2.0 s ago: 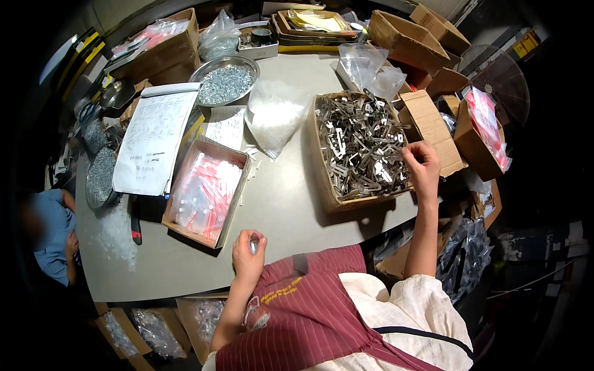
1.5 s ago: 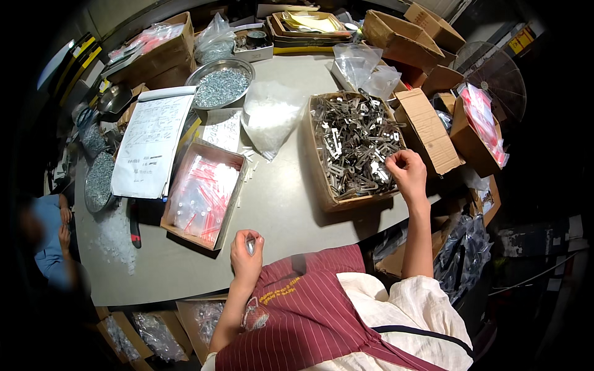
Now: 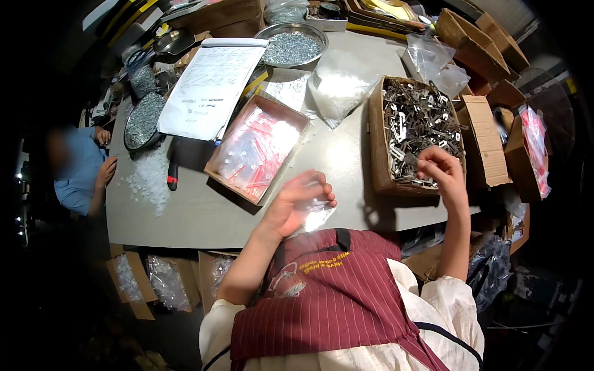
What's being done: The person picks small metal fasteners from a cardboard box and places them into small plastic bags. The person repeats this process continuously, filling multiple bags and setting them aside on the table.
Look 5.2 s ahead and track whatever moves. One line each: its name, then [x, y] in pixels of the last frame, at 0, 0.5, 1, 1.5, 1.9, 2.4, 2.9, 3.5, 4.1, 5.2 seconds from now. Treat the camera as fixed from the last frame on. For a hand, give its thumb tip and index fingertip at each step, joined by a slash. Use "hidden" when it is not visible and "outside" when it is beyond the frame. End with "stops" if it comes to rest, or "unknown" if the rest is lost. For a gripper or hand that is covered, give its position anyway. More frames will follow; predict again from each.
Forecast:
small clear zip bag: [315, 212] [316, 200] [316, 198] [301, 196] [309, 188] [293, 206] [244, 241] hidden hidden hidden
small clear zip bag: hidden hidden hidden hidden hidden hidden hidden hidden [264, 197] [297, 197]
bunch of flat metal fasteners: [420, 167] [322, 185] [318, 188] [300, 193] [311, 188] hidden hidden hidden hidden hidden
few small white plastic pins: hidden hidden hidden hidden hidden hidden hidden hidden [318, 155] [343, 156]
left hand: [320, 189]/[323, 183] [321, 202]/[320, 190] [327, 201]/[322, 193] [316, 201]/[313, 186] [293, 176]/[295, 173] [289, 193]/[288, 193] [207, 236]/[214, 233] [218, 248]/[206, 236] [258, 190]/[260, 188] [299, 202]/[293, 191]
right hand: [419, 164]/[420, 167] [336, 217]/[320, 202] [333, 182]/[330, 172] [321, 210]/[313, 201] [323, 189]/[330, 179] [304, 203]/[308, 193] [257, 222]/[260, 215] [275, 127]/[270, 124] [322, 160]/[318, 150] [347, 162]/[341, 148]

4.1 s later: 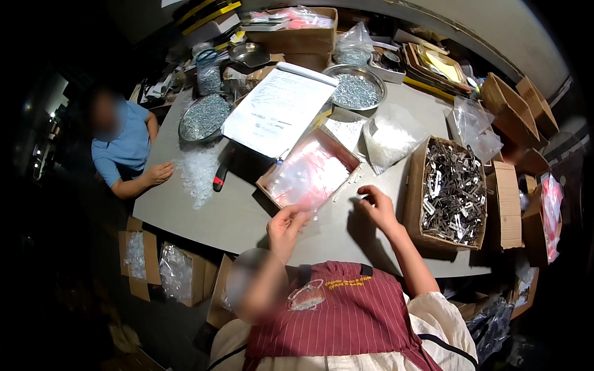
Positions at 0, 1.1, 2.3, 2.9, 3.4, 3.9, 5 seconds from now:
small clear zip bag: [307, 221] [335, 228] [350, 230] [344, 235] [334, 235] stops
few small white plastic pins: [360, 196] [381, 201] [355, 226] hidden hidden hidden hidden
left hand: [303, 214]/[305, 212] [335, 233]/[333, 223] [348, 234]/[352, 219] [351, 237]/[348, 230] [341, 237]/[338, 232] [341, 231]/[338, 224] [340, 237]/[338, 232]
right hand: [362, 201]/[361, 191] [383, 207]/[381, 194] [370, 234]/[358, 223] [424, 213]/[425, 202] [469, 199]/[471, 200] [464, 197]/[468, 201] [471, 206]/[469, 212]

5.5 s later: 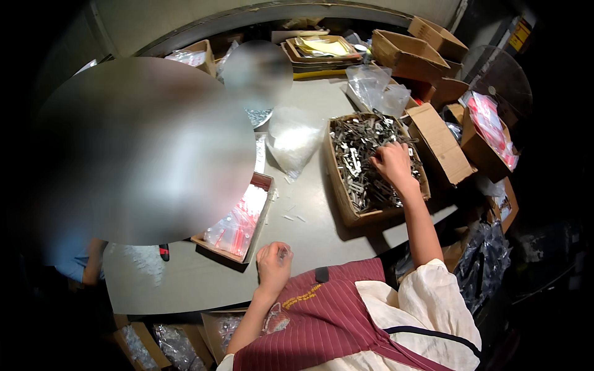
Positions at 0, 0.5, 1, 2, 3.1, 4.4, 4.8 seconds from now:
small clear zip bag: [282, 253] [290, 246] [291, 243] [290, 243] [287, 241] [292, 238] [294, 242]
left hand: [290, 254]/[287, 250] [294, 250]/[291, 245] [294, 247]/[290, 245] [292, 249]/[289, 246] [293, 243]/[287, 241] [300, 241]/[293, 238] [302, 244]/[295, 239]
right hand: [374, 161]/[381, 160] [382, 155]/[387, 154] [386, 153]/[387, 149] [379, 152]/[378, 141] [398, 138]/[395, 128] [298, 226]/[297, 222] [304, 247]/[294, 241]

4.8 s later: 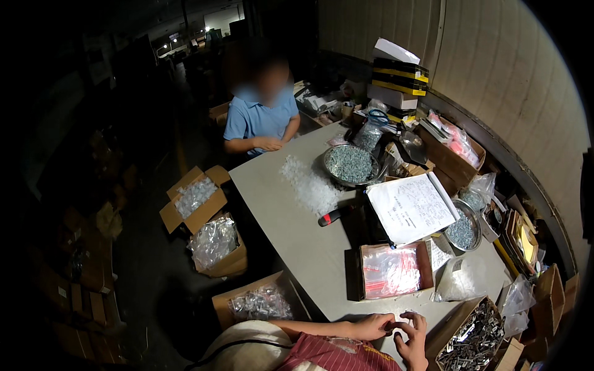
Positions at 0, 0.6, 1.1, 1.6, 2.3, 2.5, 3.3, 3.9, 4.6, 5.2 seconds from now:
small clear zip bag: [390, 326] [396, 323] [399, 322] [400, 322] [397, 323] [395, 326] [396, 323] [392, 325] [356, 274] [347, 222]
bunch of flat metal fasteners: hidden [396, 325] [403, 325] [397, 322] [393, 326] hidden hidden [391, 330] [356, 280] [346, 230]
left hand: [391, 332]/[392, 325] [385, 329]/[394, 322] [385, 330]/[397, 313] [392, 317]/[394, 315] [394, 320]/[395, 316] [392, 322]/[393, 320] [392, 318]/[391, 315] [390, 316]/[392, 318] [351, 270]/[357, 269] [334, 231]/[346, 223]
right hand: [396, 336]/[398, 327] [406, 331]/[409, 327] [411, 335]/[414, 329] [410, 329]/[413, 325] [403, 328]/[409, 322] [395, 329]/[400, 325] [396, 330]/[399, 329] [398, 327]/[398, 330] unknown

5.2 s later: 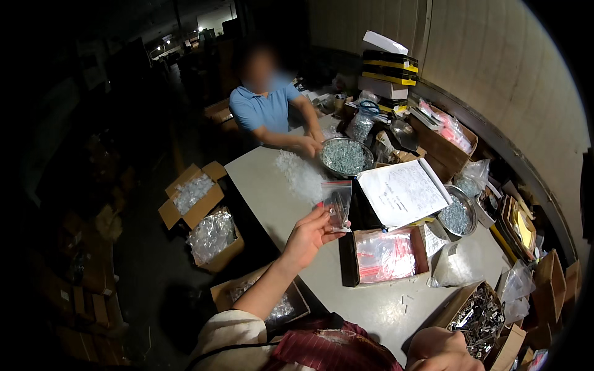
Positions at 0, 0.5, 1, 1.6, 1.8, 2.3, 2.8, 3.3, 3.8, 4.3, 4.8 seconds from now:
small clear zip bag: [337, 206] [325, 214] [285, 290] hidden hidden hidden hidden hidden hidden hidden hidden
small clear zip bag: hidden hidden hidden hidden [406, 266] [373, 288] [375, 293] [372, 306] [365, 306] [372, 301] [370, 303]
bunch of flat metal fasteners: [336, 214] [323, 222] hidden hidden hidden hidden hidden hidden hidden hidden hidden
left hand: [324, 215]/[336, 207] [320, 215]/[330, 210] [285, 278]/[290, 280] [318, 262]/[316, 263] [339, 266]/[340, 260] [371, 276]/[371, 262] [372, 294]/[378, 280] [376, 293]/[382, 284] [369, 288]/[368, 285] [371, 302]/[367, 295] [366, 304]/[375, 289]
right hand: outside [390, 282]/[393, 295] [387, 274]/[390, 271] [401, 263]/[404, 265] [406, 263]/[405, 262] [382, 292]/[381, 293] [380, 298]/[381, 291] [379, 301]/[379, 301] [369, 306]/[369, 307] [381, 310]/[384, 294] [370, 325]/[368, 306]

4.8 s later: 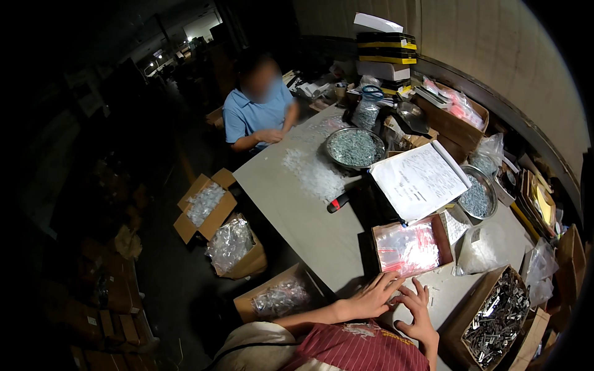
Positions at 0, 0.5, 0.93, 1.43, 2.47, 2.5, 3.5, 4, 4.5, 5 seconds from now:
small clear zip bag: [394, 301] [362, 280] [326, 255] [279, 221] [405, 302] [406, 302] [403, 305] [400, 303] stops
bunch of flat metal fasteners: hidden hidden hidden hidden hidden hidden hidden [498, 316] [504, 336] [497, 337]
left hand: [391, 302]/[400, 285] [390, 305]/[403, 296] [390, 303]/[400, 296] [292, 212]/[285, 207] [408, 305]/[408, 300] [409, 305]/[408, 300] [407, 313]/[409, 308] [406, 309]/[406, 305] stops
right hand: [396, 324]/[393, 304] [393, 332]/[389, 310] [389, 327]/[391, 308] [434, 303]/[442, 288] [426, 298]/[433, 298] [425, 298]/[432, 297] [448, 328]/[453, 314] [492, 317]/[495, 320] [500, 337]/[500, 339] [495, 336]/[496, 339]

